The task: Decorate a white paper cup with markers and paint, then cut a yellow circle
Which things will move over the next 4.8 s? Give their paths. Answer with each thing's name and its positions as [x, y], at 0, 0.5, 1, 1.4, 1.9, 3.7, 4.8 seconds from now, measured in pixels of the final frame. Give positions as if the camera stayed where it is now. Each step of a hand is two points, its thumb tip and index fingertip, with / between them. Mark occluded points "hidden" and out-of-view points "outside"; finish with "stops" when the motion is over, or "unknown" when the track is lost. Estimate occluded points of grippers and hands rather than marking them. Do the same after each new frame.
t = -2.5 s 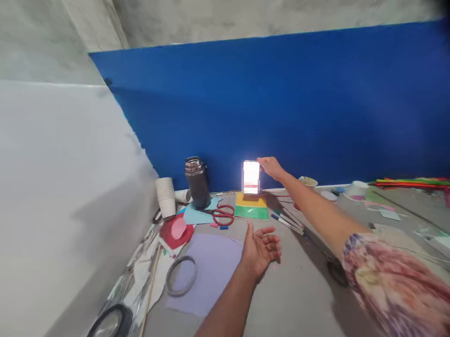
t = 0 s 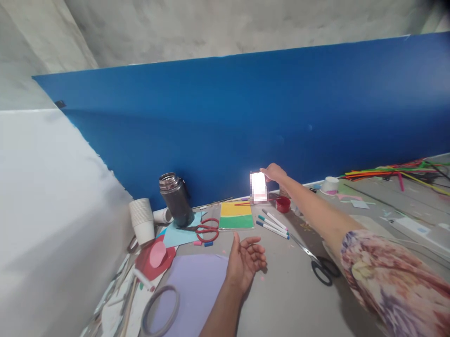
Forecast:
left hand: [237, 229]/[258, 239] [237, 230]/[259, 239] [235, 231]/[253, 240] [248, 241]/[252, 252] [253, 241]/[239, 227] [148, 236]/[141, 228] [168, 214]/[166, 207]

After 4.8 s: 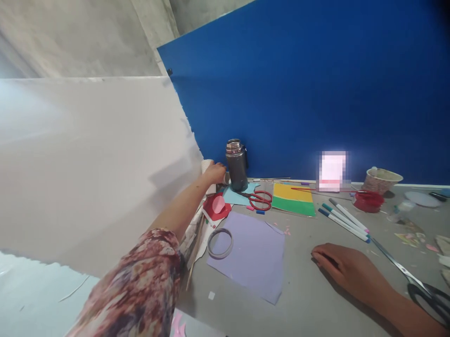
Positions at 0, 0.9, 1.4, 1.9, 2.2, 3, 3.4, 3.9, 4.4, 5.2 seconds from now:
plain white paper cup: hidden [210, 165] [344, 249] [340, 257] [342, 247] [373, 293] [373, 293] [373, 293] [348, 277] [310, 239]
plain white paper cup: hidden hidden hidden hidden [280, 215] [305, 237] [314, 221] [312, 225] [279, 208] [250, 240]
paper cup with pink print: hidden hidden hidden [282, 220] [254, 203] [275, 218] [242, 195] [225, 181] stops
tall stack of white paper cups: [207, 167] [206, 187] [212, 183] stops
left hand: [226, 176]/[225, 169] [218, 169]/[211, 163] [312, 238]/[300, 216] [302, 243]/[295, 207] [264, 214]/[259, 194] [286, 229]/[281, 209] [240, 191]/[238, 191] [297, 234]/[293, 218] [270, 202]/[270, 205] [287, 216]/[286, 221]
right hand: [315, 254]/[315, 263] [314, 253]/[311, 258] [343, 246]/[311, 222] [325, 245]/[307, 232] [332, 236]/[316, 232] [308, 254]/[306, 224] [322, 236]/[322, 218] [318, 239]/[317, 218] [321, 265]/[315, 243] [297, 229]/[293, 208]

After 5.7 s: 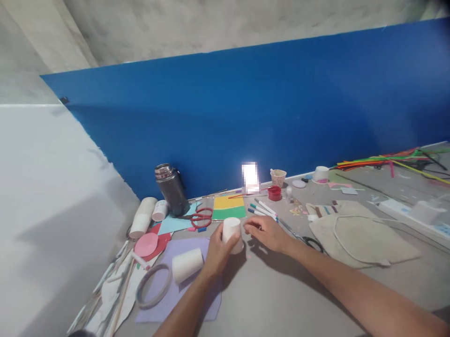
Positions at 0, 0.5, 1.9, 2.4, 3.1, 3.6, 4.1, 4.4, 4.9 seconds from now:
plain white paper cup: [232, 234] [217, 230] [225, 236] [230, 238] [233, 240] stops
white marker with pink end: [265, 207] [265, 207] [265, 207] [265, 207] [265, 206] [266, 207] [242, 211] [252, 220] [282, 197]
white marker with blue cap: [260, 214] [260, 214] [260, 214] [257, 219] [254, 224] stops
left hand: [239, 230]/[235, 224] [217, 221]/[221, 221] [229, 231]/[227, 224] [238, 242]/[229, 223] [228, 231]/[225, 220] [227, 232]/[225, 223] [225, 221]/[223, 208] [234, 230]/[235, 233] [191, 224]/[195, 227]
right hand: [247, 226]/[245, 233] [252, 230]/[249, 236] [266, 217]/[267, 219] [261, 222]/[265, 224] [272, 208]/[275, 204] [272, 211]/[274, 205] [256, 210]/[258, 211] [256, 218]/[255, 219] [278, 186]/[274, 195]

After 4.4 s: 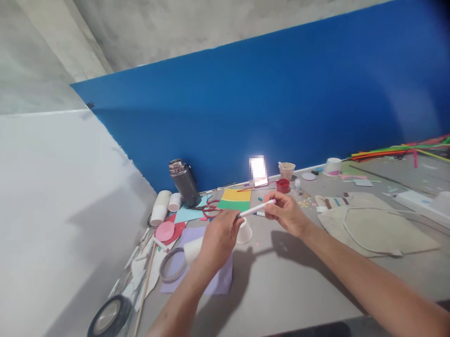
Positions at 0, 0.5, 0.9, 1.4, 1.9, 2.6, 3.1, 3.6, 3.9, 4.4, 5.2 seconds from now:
plain white paper cup: [244, 231] [244, 231] [244, 231] [239, 220] [230, 223] [230, 222] [234, 226] [230, 228] [233, 223] [235, 224] [236, 226]
white marker with pink end: [257, 208] [286, 187] [278, 199] [278, 198] [272, 204] [253, 206] [249, 222] [254, 216] [253, 213] [257, 218] [245, 232]
left hand: [242, 219]/[243, 222] [203, 213]/[206, 217] [233, 225]/[223, 207] [240, 215]/[236, 212] [224, 214]/[231, 212] [223, 214]/[232, 213] [227, 216]/[237, 218] [222, 216]/[231, 214] [223, 214]/[233, 212] [227, 216]/[239, 216] [231, 217]/[241, 219]
right hand: [262, 208]/[261, 209] [283, 178]/[280, 187] [269, 195]/[271, 199] [268, 196]/[274, 201] [266, 201]/[272, 204] [248, 206]/[251, 211] [248, 224]/[249, 227] [251, 217]/[251, 223] [251, 215]/[250, 216] [255, 221]/[254, 223] [249, 235]/[244, 237]

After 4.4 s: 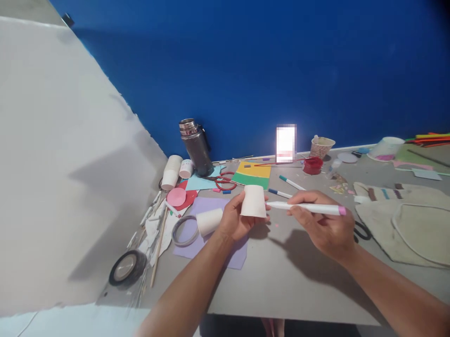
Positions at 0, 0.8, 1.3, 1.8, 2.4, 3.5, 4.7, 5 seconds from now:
white marker with pink end: [306, 207] [295, 223] [291, 226] [291, 225] [290, 230] stops
left hand: [246, 191]/[260, 193] [250, 193]/[262, 197] [252, 192]/[258, 194] [253, 194]/[257, 196] [253, 193]/[256, 196] [255, 197]/[260, 194] stops
right hand: [290, 205]/[287, 207] [280, 221]/[275, 223] [278, 224]/[273, 225] [277, 222]/[273, 224] [277, 228]/[273, 229] stops

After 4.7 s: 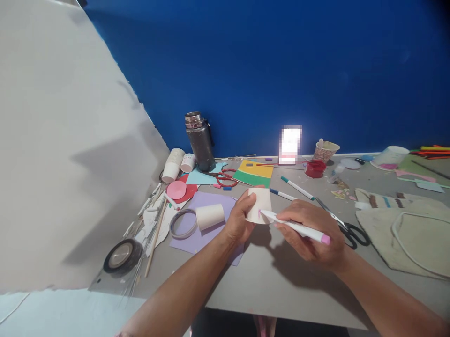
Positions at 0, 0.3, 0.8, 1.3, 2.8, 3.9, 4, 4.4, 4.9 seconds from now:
white marker with pink end: [295, 226] [295, 227] [294, 228] [298, 222] [298, 227] [302, 235] [302, 236] [299, 232] [294, 239]
right hand: [282, 223]/[277, 223] [282, 224]/[277, 225] [282, 224]/[275, 224] [284, 220]/[280, 219] [283, 223]/[281, 223] [288, 229]/[283, 234] [288, 229]/[283, 234] [285, 226]/[281, 229] [282, 235]/[276, 237]

